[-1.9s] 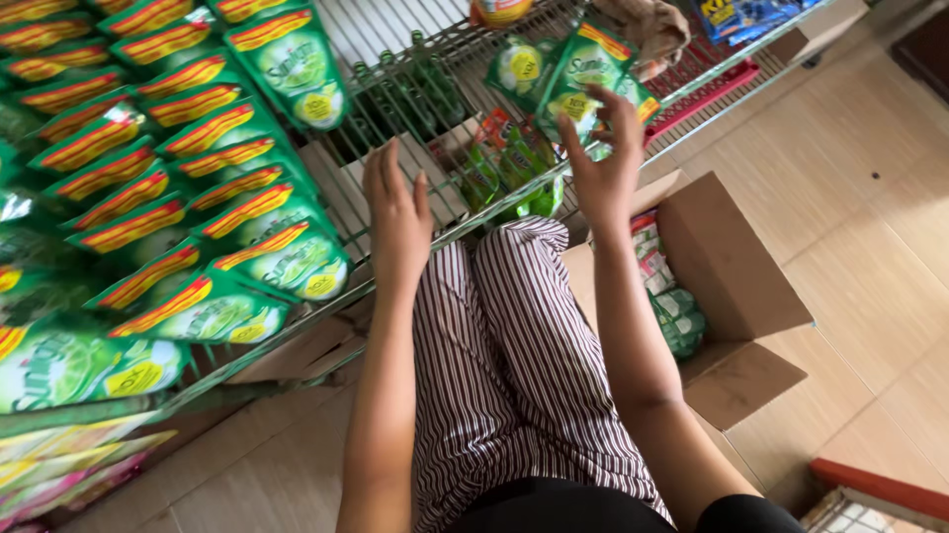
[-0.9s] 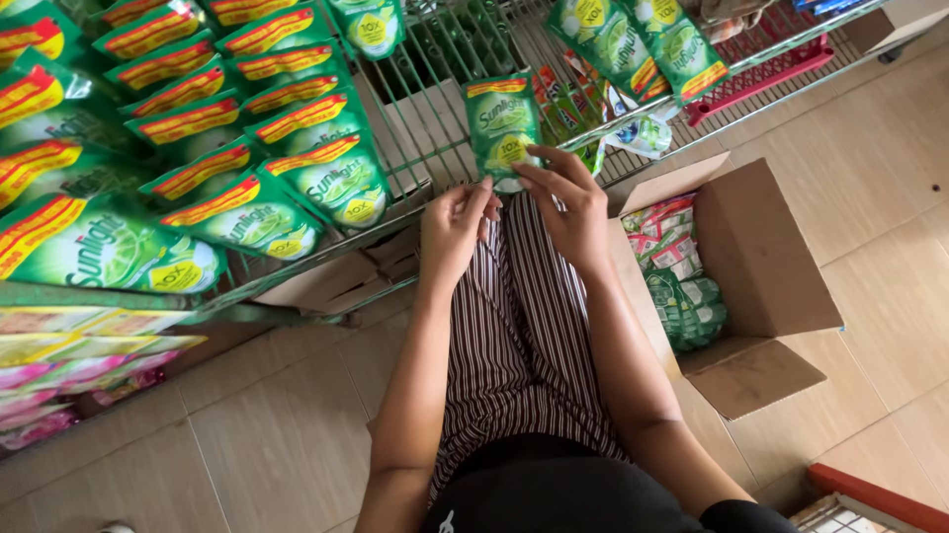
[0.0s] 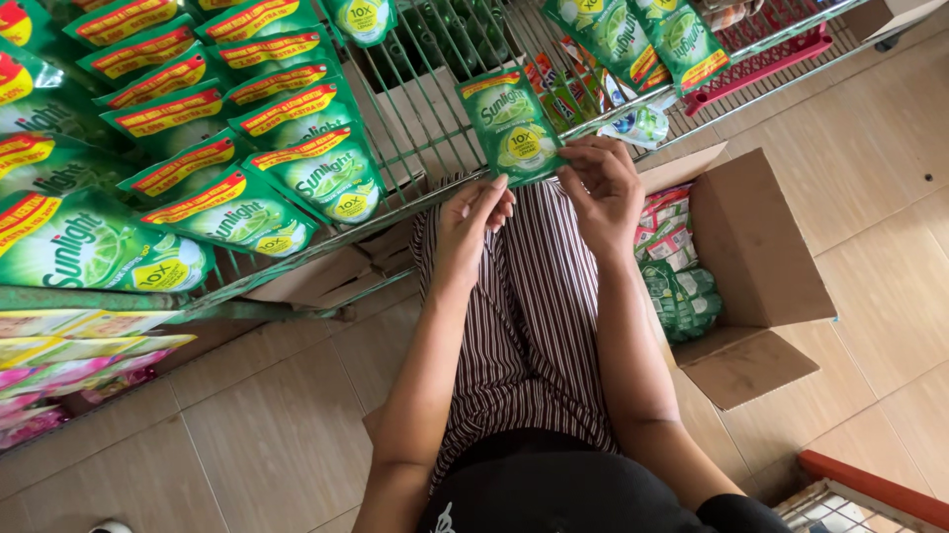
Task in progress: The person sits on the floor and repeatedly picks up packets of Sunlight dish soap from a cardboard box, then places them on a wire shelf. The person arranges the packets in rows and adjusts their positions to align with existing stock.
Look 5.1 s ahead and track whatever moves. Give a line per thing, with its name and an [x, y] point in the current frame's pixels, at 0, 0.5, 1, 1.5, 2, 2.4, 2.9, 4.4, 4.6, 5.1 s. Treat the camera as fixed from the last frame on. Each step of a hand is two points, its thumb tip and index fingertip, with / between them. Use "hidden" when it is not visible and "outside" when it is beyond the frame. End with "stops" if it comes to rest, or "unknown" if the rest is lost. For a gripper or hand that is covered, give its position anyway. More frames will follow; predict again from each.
green Sunlight dish soap pouch: [509, 126] [511, 160] [507, 143] [485, 62] [473, 68] [379, 7] [363, 8] outside stops
green Sunlight dish soap pouch: [601, 25] [601, 25] [601, 25] [601, 25] [601, 25] [601, 25] [601, 25] [601, 25] [583, 13] [504, 87]
left hand: [499, 184]/[509, 197] [517, 237]/[522, 247] [471, 165]/[474, 155] [451, 72]/[455, 60] [412, 103]/[402, 79] [415, 121]/[367, 78] [424, 118]/[382, 72] [460, 104]/[434, 64] [460, 103]/[436, 61] [448, 101]/[443, 79]
right hand: [562, 169]/[565, 152] [562, 170]/[548, 162] [539, 168]/[538, 147] [510, 85]/[517, 61] [477, 112]/[488, 98] [397, 50]/[405, 33] [385, 59]/[402, 44] [571, 29]/outside [539, 42]/outside [513, 117]/[495, 66]

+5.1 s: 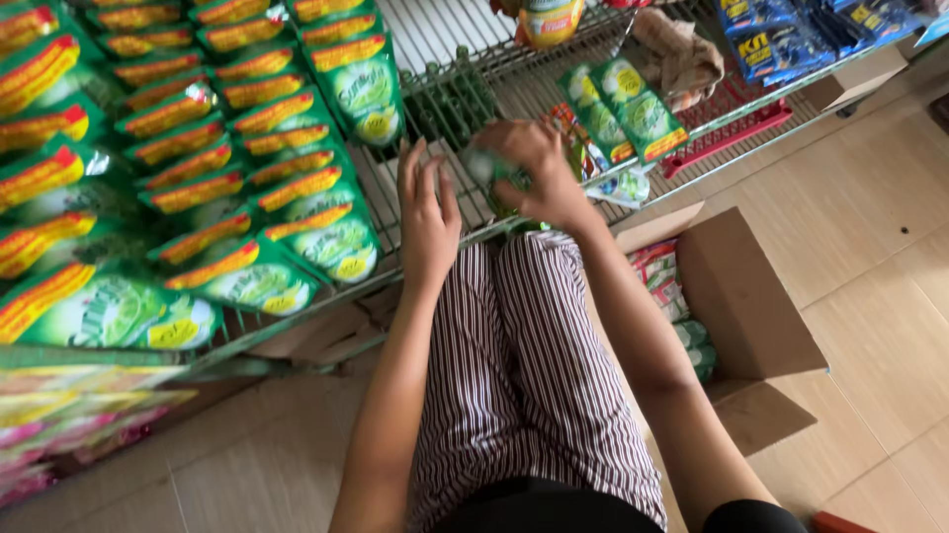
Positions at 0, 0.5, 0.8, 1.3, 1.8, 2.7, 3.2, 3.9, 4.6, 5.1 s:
green Sunlight dish soap pouch: [497, 166] [468, 179] [473, 183] [488, 193] [504, 230] [471, 149] [463, 151] [372, 113] [375, 114] [365, 109]
left hand: [445, 174]/[440, 156] [453, 213]/[447, 234] [456, 208]/[450, 234] [473, 236]/[484, 254] [473, 245]/[492, 247] [444, 147]/[446, 130] [417, 181]/[401, 151] [450, 206]/[451, 203] [442, 203]/[449, 200] [449, 190]/[437, 155]
right hand: [506, 186]/[488, 143] [543, 206]/[535, 204] [515, 209]/[506, 229] [543, 215]/[539, 225] [549, 250]/[553, 267] [495, 155]/[490, 145] [464, 196]/[478, 157] [379, 158]/[400, 130] [383, 162]/[403, 134] [443, 174]/[446, 139]

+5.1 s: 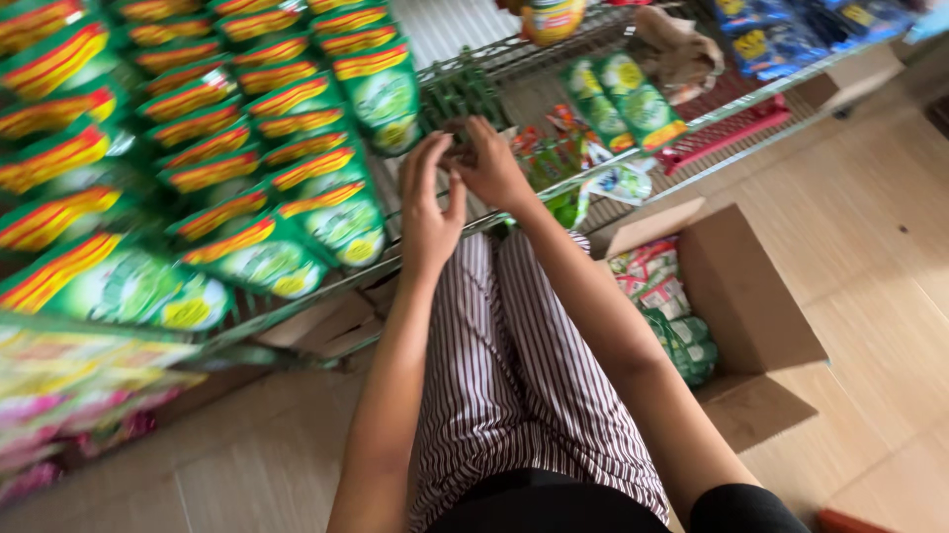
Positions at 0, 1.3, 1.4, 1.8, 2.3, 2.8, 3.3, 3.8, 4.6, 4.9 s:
green Sunlight dish soap pouch: [641, 102] [610, 145] [593, 170] [527, 184] [461, 189] [471, 193] [475, 206] [495, 232] [480, 190] [471, 180]
left hand: [455, 173]/[443, 138] [502, 194]/[484, 152] [542, 242]/[508, 173] [495, 229]/[491, 214] [454, 230]/[471, 231] [466, 241]/[476, 259] [470, 260]/[485, 271] [461, 236]/[477, 232] [443, 200]/[444, 203] [430, 202]/[432, 181]
right hand: [449, 160]/[452, 124] [641, 121]/[640, 137] [629, 125]/[613, 147] [598, 129]/[557, 141] [527, 197]/[523, 229] [526, 214]/[526, 232] [528, 229]/[534, 249] [530, 282]/[530, 292] [505, 202]/[496, 194] [500, 183]/[490, 195]

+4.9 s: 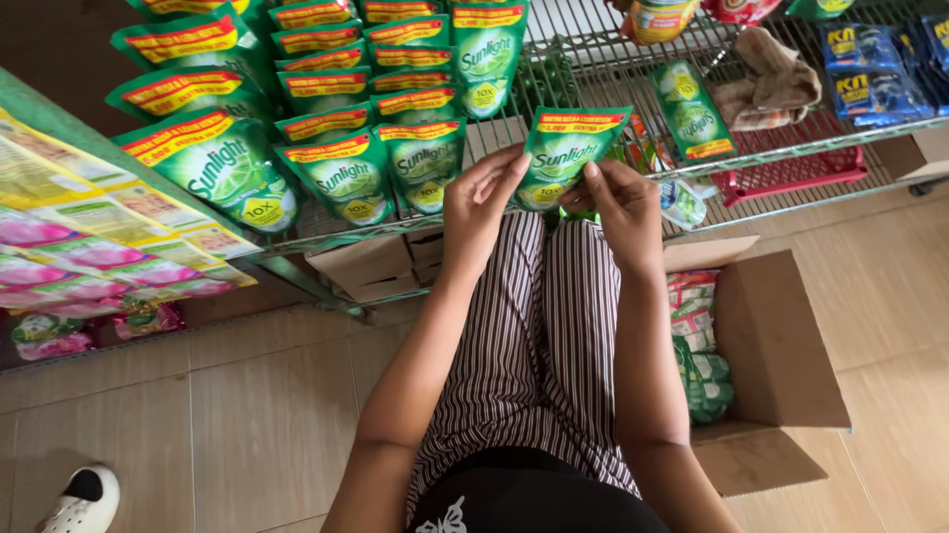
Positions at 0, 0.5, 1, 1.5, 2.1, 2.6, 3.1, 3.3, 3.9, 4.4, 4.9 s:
green Sunlight dish soap pouch: [565, 157] [529, 74] [503, 81] [501, 78] [500, 82] stops
green Sunlight dish soap pouch: [691, 111] [691, 111] [691, 111] [691, 111] [691, 111] [691, 111] [712, 123] [721, 118] [663, 143] [607, 149] [576, 137]
left hand: [522, 167]/[527, 149] [527, 207]/[518, 169] [528, 212]/[527, 180] [536, 218]/[545, 198] [532, 217]/[542, 199] [560, 154]/[571, 143] [595, 161]/[594, 145] [597, 159]/[596, 147] [599, 201]/[600, 173] [552, 194]/[551, 184] [531, 191]/[528, 191]
right hand: [590, 167]/[575, 177] [555, 92]/[542, 96] [503, 119]/[517, 118] [504, 111]/[512, 111] [494, 137]/[514, 108] [642, 139]/[651, 123] [720, 161]/[762, 161] [744, 142]/[778, 134] [688, 92]/[694, 74] [660, 112]/[706, 62] [590, 199]/[596, 200]

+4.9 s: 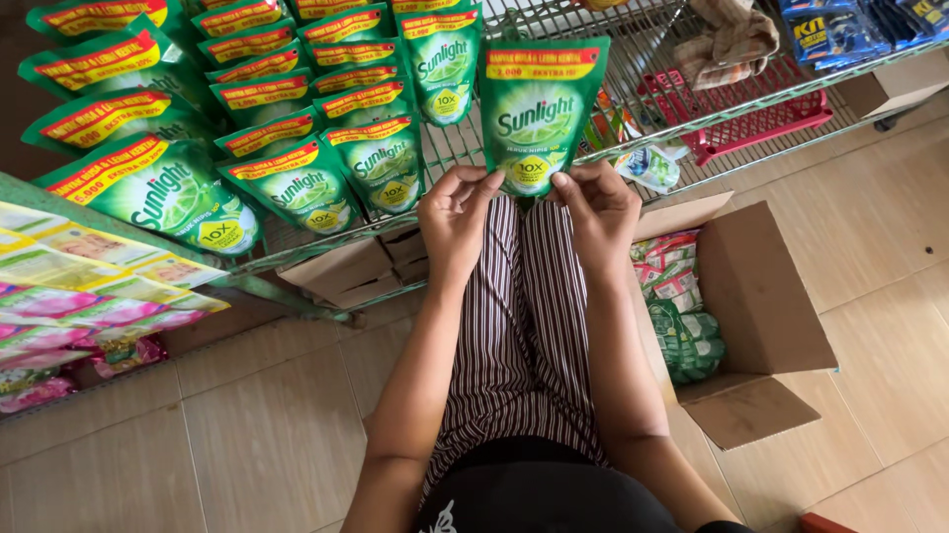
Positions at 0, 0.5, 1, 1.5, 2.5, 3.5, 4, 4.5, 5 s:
green Sunlight dish soap pouch: [537, 116] [540, 134] [529, 101] [455, 80] [453, 143] stops
green Sunlight dish soap pouch: hidden hidden hidden hidden hidden [651, 317] [685, 310] [752, 250] [717, 256]
green Sunlight dish soap pouch: hidden hidden hidden hidden hidden hidden [689, 321] [771, 249] [765, 260]
left hand: [498, 177]/[495, 177] [497, 197]/[495, 197] [470, 191]/[463, 171] [491, 211]/[489, 193] [538, 209]/[535, 180] [720, 240]/[726, 241] [727, 235]/[728, 234] [764, 268]/[758, 244] [739, 258]/[738, 254]
right hand: [559, 177]/[566, 178] [562, 184]/[560, 174] [555, 128]/[543, 130] [484, 98]/[476, 99] [577, 161]/[606, 128] [642, 328]/[684, 318] [683, 318]/[702, 321] [722, 280]/[739, 273] [740, 279]/[799, 261]

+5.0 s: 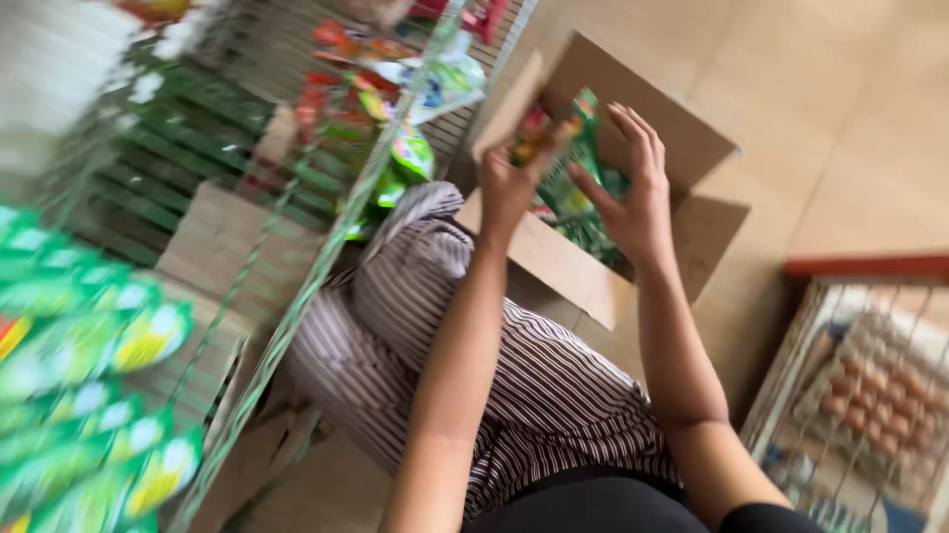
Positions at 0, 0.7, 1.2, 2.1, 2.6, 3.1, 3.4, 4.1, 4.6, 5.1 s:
green Sunlight dish soap pouch: [540, 148] outside outside [143, 464] [66, 400] [73, 383] [75, 378] [62, 428] stops
green Sunlight dish soap pouch: [581, 133] [337, 195] [157, 350] [157, 350] [157, 350] [157, 350] [157, 350] [267, 208] [217, 428] [248, 413]
left hand: [561, 137]/[559, 127] [217, 384]/[239, 343] [127, 483]/[149, 439] outside outside outside outside [254, 389]/[251, 337] [309, 315]/[354, 305] [321, 334]/[351, 324]
right hand: [572, 170]/[615, 110] [365, 121]/[410, 140] [248, 334]/[205, 303] [232, 364]/[230, 341] [189, 357]/[191, 305] [189, 350]/[196, 299] [202, 345]/[189, 292] [314, 153]/[335, 99] [365, 303]/[340, 297] [382, 264]/[385, 296]

